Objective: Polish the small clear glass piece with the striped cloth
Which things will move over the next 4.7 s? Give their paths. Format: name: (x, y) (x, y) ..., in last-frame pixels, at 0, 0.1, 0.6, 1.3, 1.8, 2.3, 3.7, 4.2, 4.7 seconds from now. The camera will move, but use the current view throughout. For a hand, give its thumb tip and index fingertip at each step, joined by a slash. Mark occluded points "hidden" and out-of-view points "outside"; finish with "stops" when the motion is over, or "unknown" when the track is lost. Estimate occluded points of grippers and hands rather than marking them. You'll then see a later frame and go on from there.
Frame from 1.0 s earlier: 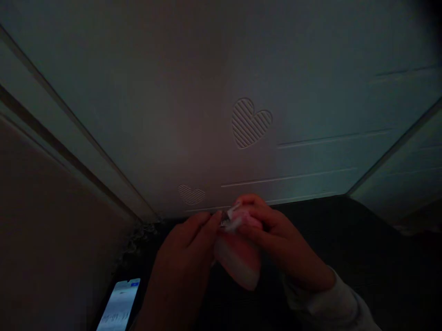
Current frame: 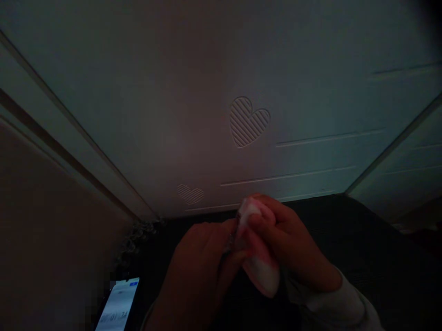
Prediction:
small clear stemmed glass: (237, 229) (238, 228) (237, 223) (238, 224) (234, 225) (236, 225) (237, 216) stops
pink and white striped cloth: (258, 248) (260, 249) (259, 248) (258, 250) (256, 253) (252, 246) (255, 241) stops
left hand: (247, 250)/(241, 227) (245, 250)/(241, 228) (232, 242)/(237, 220) (213, 229)/(228, 249) (204, 221)/(217, 251) (206, 223)/(222, 263) (222, 237)/(217, 216) (221, 228)/(220, 237) (214, 219)/(216, 247)
right hand: (242, 217)/(242, 221) (245, 214)/(245, 223) (246, 218)/(237, 220) (244, 231)/(251, 235) (241, 234)/(242, 239) (243, 226)/(249, 236) (248, 212)/(240, 216) (245, 219)/(253, 230) (239, 223)/(253, 231)

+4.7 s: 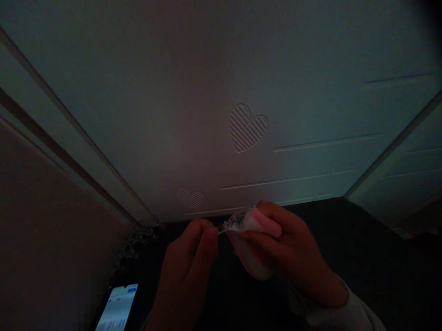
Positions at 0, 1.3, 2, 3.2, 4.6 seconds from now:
left hand: (215, 223)/(216, 252) (215, 222)/(213, 261) stops

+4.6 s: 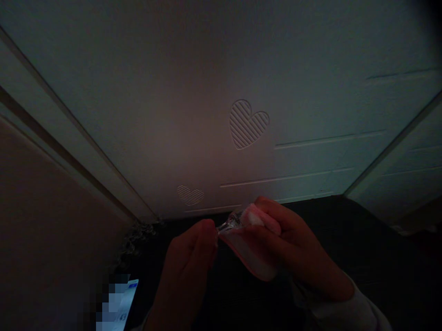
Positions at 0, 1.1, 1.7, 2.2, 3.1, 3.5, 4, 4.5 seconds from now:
right hand: (244, 223)/(253, 237) (240, 224)/(253, 235) (245, 221)/(246, 233) (241, 222)/(251, 233) (247, 221)/(245, 231) (244, 222)/(247, 233) (243, 223)/(249, 232) (242, 223)/(251, 232)

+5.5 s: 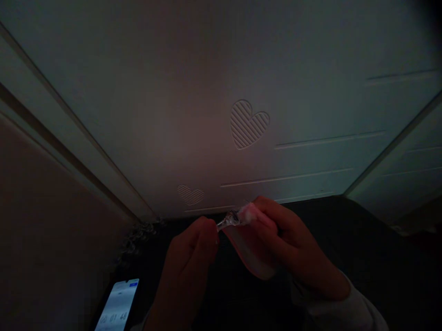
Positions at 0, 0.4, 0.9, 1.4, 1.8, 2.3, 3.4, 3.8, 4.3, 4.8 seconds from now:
small clear stemmed glass: (231, 219) (232, 217) (236, 218) (236, 217) (236, 216) (235, 211) (240, 215) stops
left hand: (213, 217)/(213, 254) (212, 216)/(213, 253) (219, 216)/(217, 254) (222, 220)/(218, 255) (221, 219)/(220, 245) (218, 218)/(219, 207) (225, 229)/(222, 211) (226, 228)/(221, 213) (224, 232)/(219, 216) (227, 230)/(223, 219)
right hand: (248, 220)/(248, 234) (246, 222)/(246, 231) (241, 221)/(253, 230) (250, 217)/(263, 236) (248, 220)/(258, 232) (245, 219)/(245, 221) (252, 224)/(250, 219) (253, 222)/(246, 215) (246, 224)/(246, 215) (247, 223)/(244, 218)

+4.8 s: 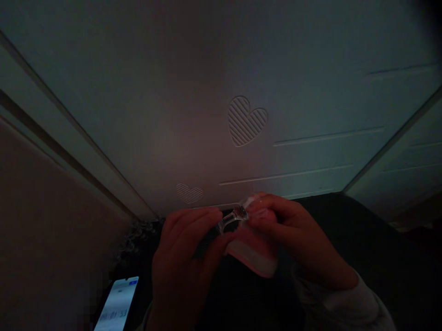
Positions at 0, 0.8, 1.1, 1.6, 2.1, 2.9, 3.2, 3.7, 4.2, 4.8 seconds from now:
small clear stemmed glass: (240, 213) (229, 209) (232, 212) (231, 210) (236, 212) (239, 215) (242, 216) stops
pink and white striped cloth: (254, 242) (246, 222) (255, 239) (245, 233) (241, 232) (244, 246) (260, 255) (258, 252) (258, 250) (254, 256)
left hand: (225, 228)/(221, 217) (212, 226)/(208, 213) (217, 227)/(209, 213) (217, 229)/(212, 215) (219, 229)/(223, 220) (218, 233)/(222, 223) (225, 237)/(225, 226) (234, 239)/(219, 223) (232, 232)/(221, 223) (220, 224)/(227, 245)
right hand: (245, 220)/(242, 216) (252, 206)/(236, 199) (258, 200)/(240, 198) (248, 203)/(245, 205) (244, 215)/(238, 216) (240, 223)/(240, 223) (245, 226)/(248, 226) (247, 224)/(251, 226) (246, 226)/(248, 225) (245, 226)/(246, 229)

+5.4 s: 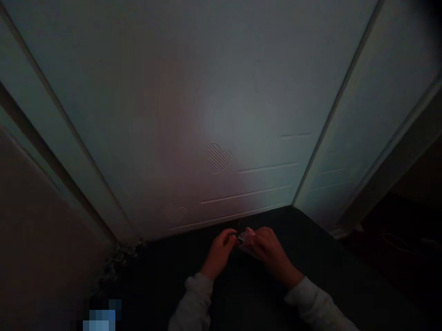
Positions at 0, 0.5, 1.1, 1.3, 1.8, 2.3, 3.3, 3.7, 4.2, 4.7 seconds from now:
small clear stemmed glass: (241, 237) (235, 255) (223, 284) (222, 280) (214, 241) (216, 250) (217, 253) stops
pink and white striped cloth: (249, 240) (263, 256) (252, 291) (246, 281) (226, 231) (218, 235) stops
left hand: (238, 234)/(239, 233) (226, 251)/(225, 247) (208, 278)/(230, 276) (194, 270)/(217, 262) (198, 239)/(191, 232) (212, 254)/(209, 246) (213, 257)/(210, 248) (210, 253)/(210, 253) stops
right hand: (250, 240)/(247, 243) (238, 260)/(238, 262) (228, 285)/(227, 281) (229, 288)/(229, 287) (223, 240)/(224, 244) (221, 251)/(220, 253) (222, 251)/(221, 255) (220, 255)/(222, 259) stops

